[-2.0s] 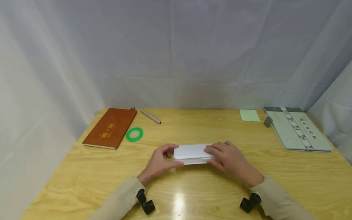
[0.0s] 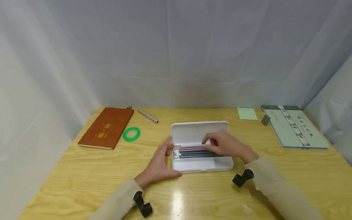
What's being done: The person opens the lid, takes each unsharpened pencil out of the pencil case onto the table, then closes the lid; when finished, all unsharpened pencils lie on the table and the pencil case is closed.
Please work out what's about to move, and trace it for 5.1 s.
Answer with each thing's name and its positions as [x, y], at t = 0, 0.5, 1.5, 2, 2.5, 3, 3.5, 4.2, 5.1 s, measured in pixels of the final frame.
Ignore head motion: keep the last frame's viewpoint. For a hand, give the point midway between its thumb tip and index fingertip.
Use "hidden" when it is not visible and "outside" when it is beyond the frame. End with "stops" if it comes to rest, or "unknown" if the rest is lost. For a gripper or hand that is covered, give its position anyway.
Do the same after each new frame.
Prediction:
red pencil: [200, 150] [201, 150] [255, 150] stops
dark teal pencil: hidden hidden hidden hidden hidden [201, 153] [233, 153] [260, 156] [256, 151]
right hand: [198, 144] [201, 150] [253, 149] [216, 146] [200, 152] [199, 151] [229, 152] [257, 154] [226, 147]

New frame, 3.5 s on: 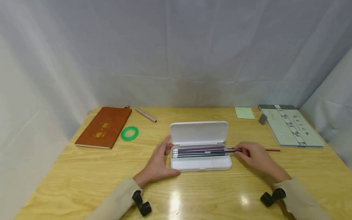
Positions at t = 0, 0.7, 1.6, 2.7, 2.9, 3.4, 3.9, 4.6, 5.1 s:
dark teal pencil: [231, 152] [258, 154] [254, 150] stops
dark blue pencil: hidden hidden hidden [203, 148] [219, 148] [254, 151] stops
right hand: [227, 151] [255, 152] [224, 146] [206, 147] [221, 147] [255, 151] [253, 146] [210, 148] [208, 149]

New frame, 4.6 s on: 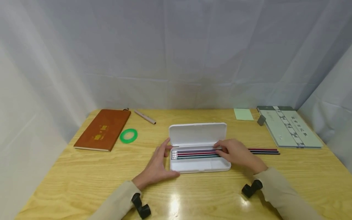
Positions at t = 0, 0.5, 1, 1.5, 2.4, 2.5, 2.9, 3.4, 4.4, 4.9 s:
dark purple pencil: [198, 151] [199, 152] [229, 147] [256, 159] [254, 155] stops
red pencil: [198, 153] [198, 153] [198, 153] [198, 153] [198, 153] [198, 153] [198, 153] [205, 153] [254, 157] [254, 156]
right hand: [209, 149] [207, 150] [237, 148] [262, 156] [229, 149] [220, 149] [209, 152] [217, 151] [262, 156] [250, 150]

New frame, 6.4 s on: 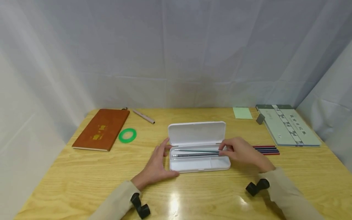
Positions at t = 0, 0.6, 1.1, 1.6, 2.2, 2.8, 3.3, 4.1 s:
green pencil: [201, 151] [250, 157] [255, 158] [253, 155] stops
navy pencil: [199, 155] [199, 155] [199, 155] [199, 155] [198, 154] [231, 148] [256, 160] [255, 157]
right hand: [214, 151] [261, 158] [264, 157] [239, 150] [203, 152] [234, 148] [261, 159] [244, 149]

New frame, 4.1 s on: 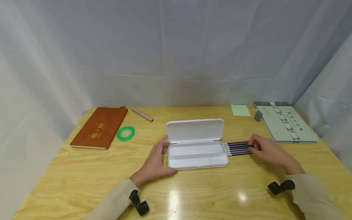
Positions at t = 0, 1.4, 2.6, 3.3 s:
red pencil: hidden [204, 151] [253, 155] [253, 154]
right hand: [241, 146] [206, 150] [251, 153] [219, 131]

